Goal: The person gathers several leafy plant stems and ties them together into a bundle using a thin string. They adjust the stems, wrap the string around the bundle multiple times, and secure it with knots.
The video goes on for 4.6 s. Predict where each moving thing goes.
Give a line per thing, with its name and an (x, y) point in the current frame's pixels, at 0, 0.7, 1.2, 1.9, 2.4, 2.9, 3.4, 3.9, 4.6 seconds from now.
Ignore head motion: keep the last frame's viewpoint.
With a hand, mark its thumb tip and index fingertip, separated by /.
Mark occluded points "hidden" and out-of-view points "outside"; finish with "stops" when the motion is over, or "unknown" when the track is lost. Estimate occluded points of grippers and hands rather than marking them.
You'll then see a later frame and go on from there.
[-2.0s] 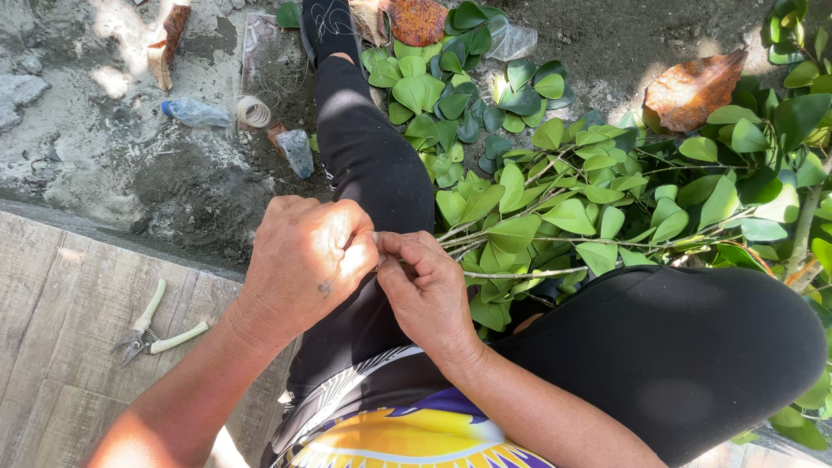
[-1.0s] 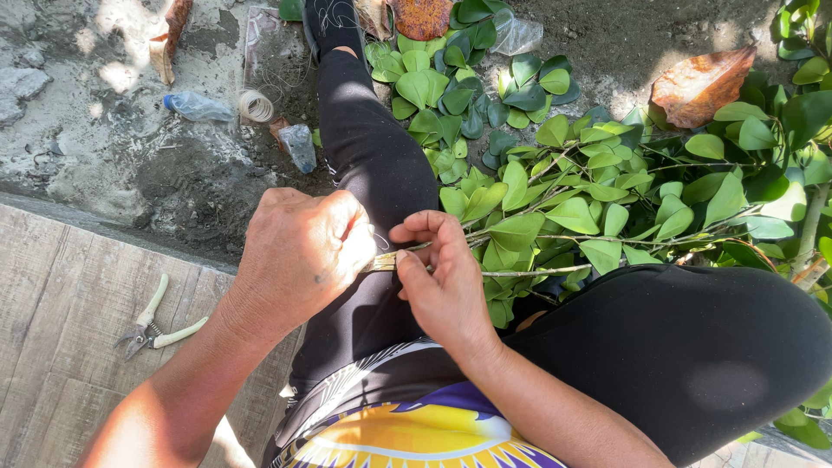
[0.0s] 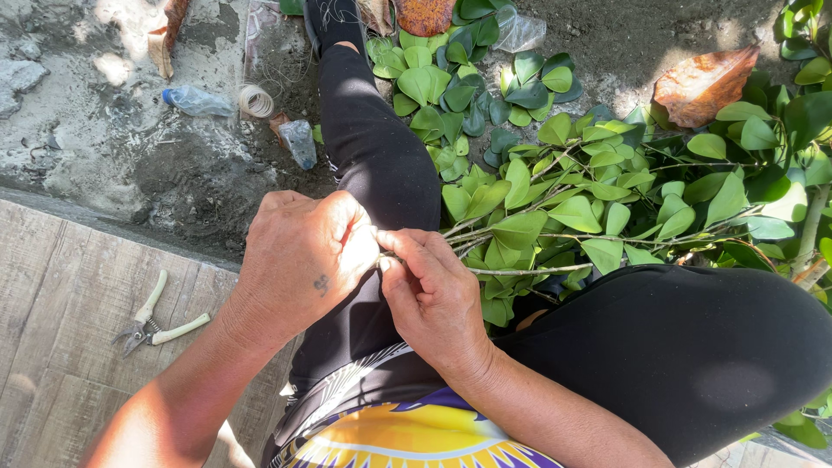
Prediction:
thin piece of string: hidden hidden hidden (370, 261) (372, 259) (381, 246) (388, 257) hidden hidden
left hand: (371, 234)/(348, 237) (382, 249)/(366, 250) (386, 245)/(376, 242) (368, 226)/(368, 229) (365, 230)/(364, 232) (360, 224)/(353, 224) (375, 238)/(370, 239) (386, 249)/(379, 248) (385, 259)/(374, 256)
right hand: (389, 264)/(383, 236) (390, 241)/(385, 230) (387, 241)/(378, 239) (386, 266)/(389, 238) (389, 250)/(384, 242) (422, 233)/(419, 226) (405, 245)/(402, 233) (400, 242)/(412, 230) (379, 252)/(390, 232)

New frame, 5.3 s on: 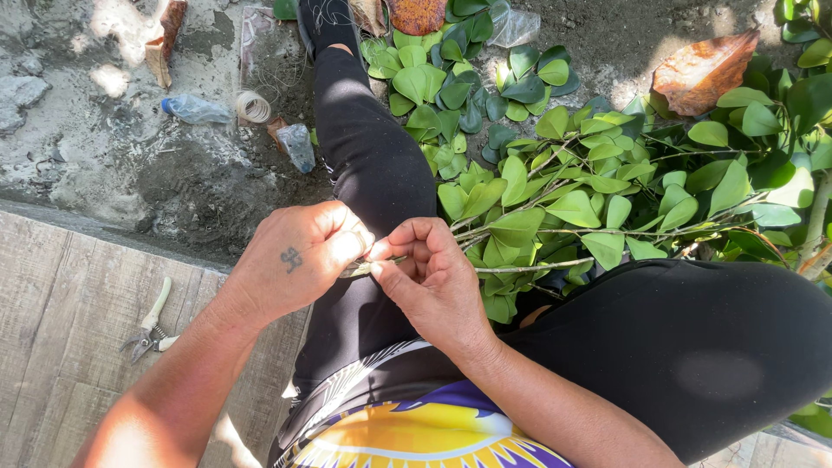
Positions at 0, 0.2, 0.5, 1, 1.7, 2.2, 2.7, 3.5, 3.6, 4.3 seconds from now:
thin piece of string: (365, 264) (370, 263) hidden hidden hidden hidden (377, 264) hidden hidden (387, 260)
left hand: (361, 238)/(348, 247) (368, 239)/(356, 248) (379, 242)/(369, 241) (387, 263)/(381, 257) (390, 254)/(389, 250) (386, 258)/(392, 255) (378, 232)/(373, 232) (368, 238)/(369, 243) (370, 238)/(368, 242) (366, 231)/(365, 238)
right hand: (377, 266)/(393, 240) (381, 257)/(389, 249) (381, 254)/(383, 247) (380, 256)/(395, 225) (378, 260)/(387, 236) (372, 262)/(380, 238) (392, 258)/(400, 237) (374, 265)/(388, 246) (377, 258)/(388, 246) (449, 244)/(451, 240)

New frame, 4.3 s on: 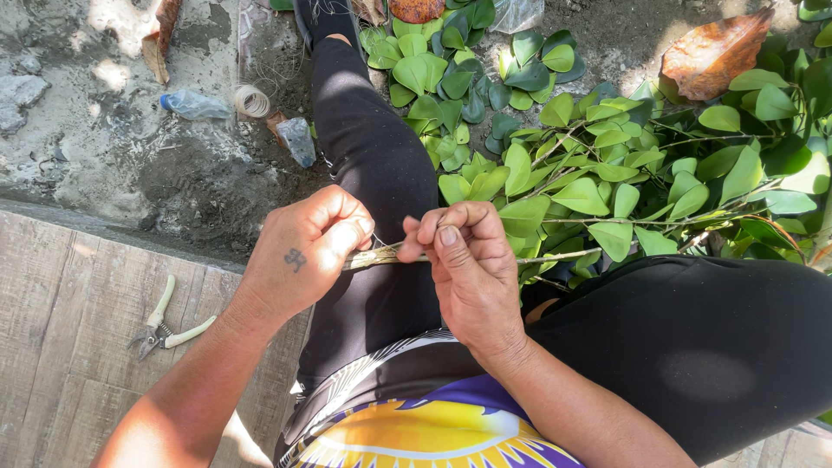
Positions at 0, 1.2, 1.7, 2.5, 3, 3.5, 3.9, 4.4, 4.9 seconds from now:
left hand: (361, 220)/(360, 228) (333, 227)/(336, 230) (349, 228)/(354, 233) (386, 259)/(390, 244) (382, 242)/(385, 235) (372, 245)/(373, 234) (376, 250)/(373, 243) (375, 230)/(385, 239) (376, 236)/(380, 243)
right hand: (442, 230)/(445, 227) (405, 251)/(409, 252) (398, 291)/(401, 283) (395, 240)/(395, 222) (384, 253)/(392, 226) (392, 260)/(409, 240) (393, 247)/(418, 242) (384, 246)/(385, 231) (399, 237)/(397, 235)

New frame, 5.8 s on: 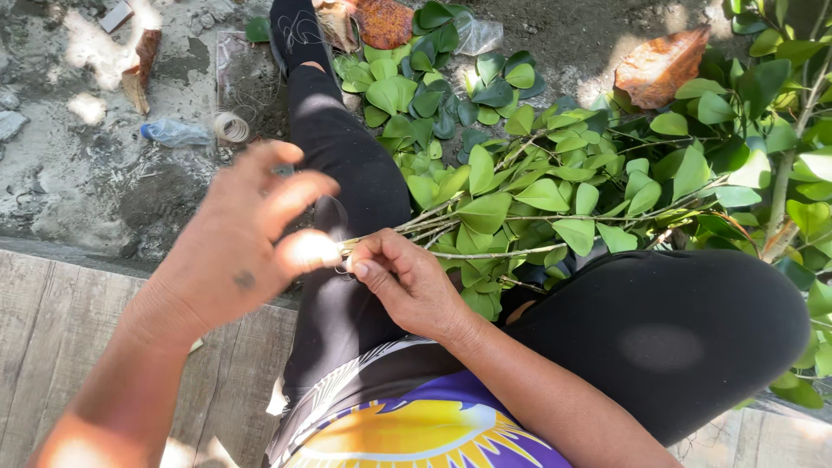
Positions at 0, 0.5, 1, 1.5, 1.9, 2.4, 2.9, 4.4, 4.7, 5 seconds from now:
bundle of leafy stems: (507, 204) (501, 207) hidden outside (581, 80) (581, 117) (581, 99) (546, 77) (534, 86) (539, 90)
thin piece of string: (343, 260) hidden hidden hidden outside outside outside outside outside outside
left hand: (321, 256)/(312, 199) (421, 138)/(375, 91) unknown
right hand: (360, 269)/(357, 265) (460, 174)/(481, 110) unknown

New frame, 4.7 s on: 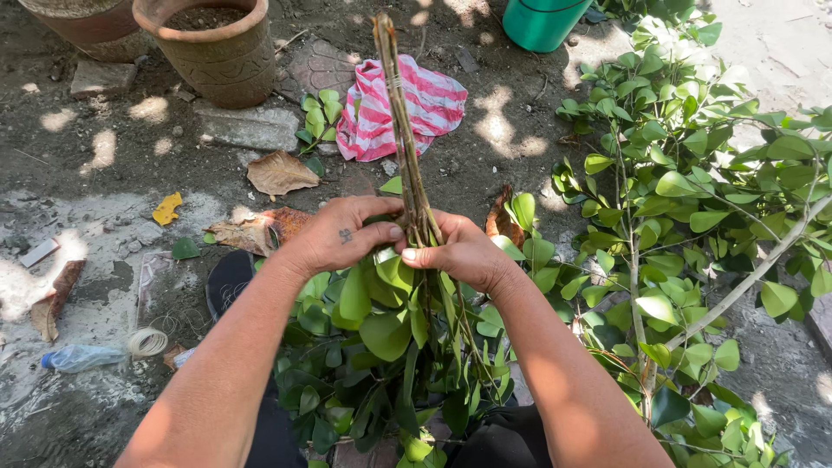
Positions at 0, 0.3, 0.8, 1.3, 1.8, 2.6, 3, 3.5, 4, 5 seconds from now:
bundle of leafy stems: (410, 292) (412, 298) (412, 307) (422, 277) (417, 292) (421, 280) (428, 274) (421, 281) (419, 273) (424, 270)
thin piece of string: (393, 82) (371, 96) (348, 107) (448, 55) hidden hidden (473, 47) (443, 51) (431, 53) (445, 34)
left hand: (397, 234)/(406, 209) (391, 237)/(398, 222) (336, 169)/(353, 161) (399, 226)/(396, 196) (387, 218)/(380, 213) (410, 214)/(403, 214) (357, 198)/(349, 172) (395, 221)/(384, 209) (409, 213)/(389, 208) (411, 233)/(396, 220)
right hand: (406, 255)/(395, 228) (404, 263)/(393, 251) (396, 262)/(388, 256) (432, 214)/(423, 206) (410, 259)/(404, 226) (417, 245)/(413, 218) (451, 235)/(436, 190) (435, 241)/(445, 183) (422, 237)/(420, 218) (432, 206)/(439, 188)

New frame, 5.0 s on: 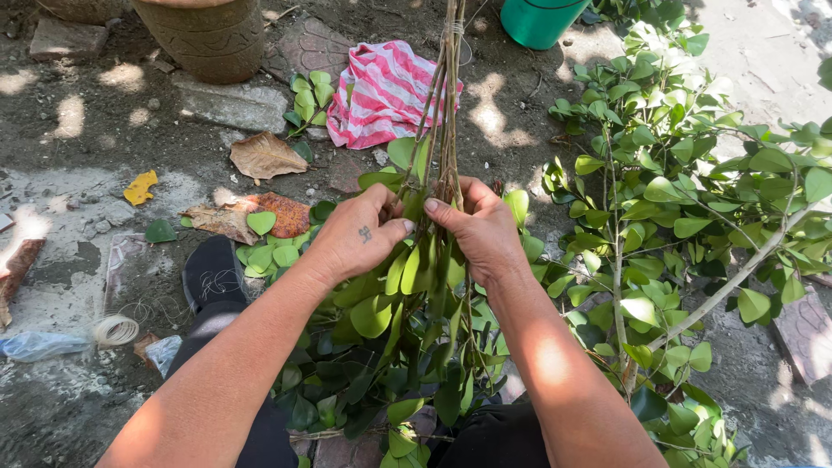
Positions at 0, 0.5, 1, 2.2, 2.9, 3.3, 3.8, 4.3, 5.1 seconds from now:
bundle of leafy stems: (416, 266) (407, 265) (405, 264) (394, 266) (396, 268) (412, 287) (397, 282) (395, 276) (416, 275)
thin piece of string: (454, 30) (451, 11) (443, 17) (414, 18) (420, 26) (419, 29) (418, 32) (398, 21) (475, 24)
left hand: (405, 228)/(390, 214) (400, 223)/(375, 203) (406, 219)/(394, 209) (392, 214)/(401, 212) (391, 229)/(396, 223) (419, 264)/(400, 271) (403, 233)/(393, 247) (406, 242)/(409, 235) (397, 221)/(403, 183)
right hand: (429, 203)/(435, 185) (420, 231)/(439, 182) (448, 195)/(441, 180) (432, 207)/(418, 215) (427, 229)/(429, 223) (507, 157)/(507, 140) (419, 228)/(413, 219) (429, 211)/(420, 224) (436, 218)/(432, 201)

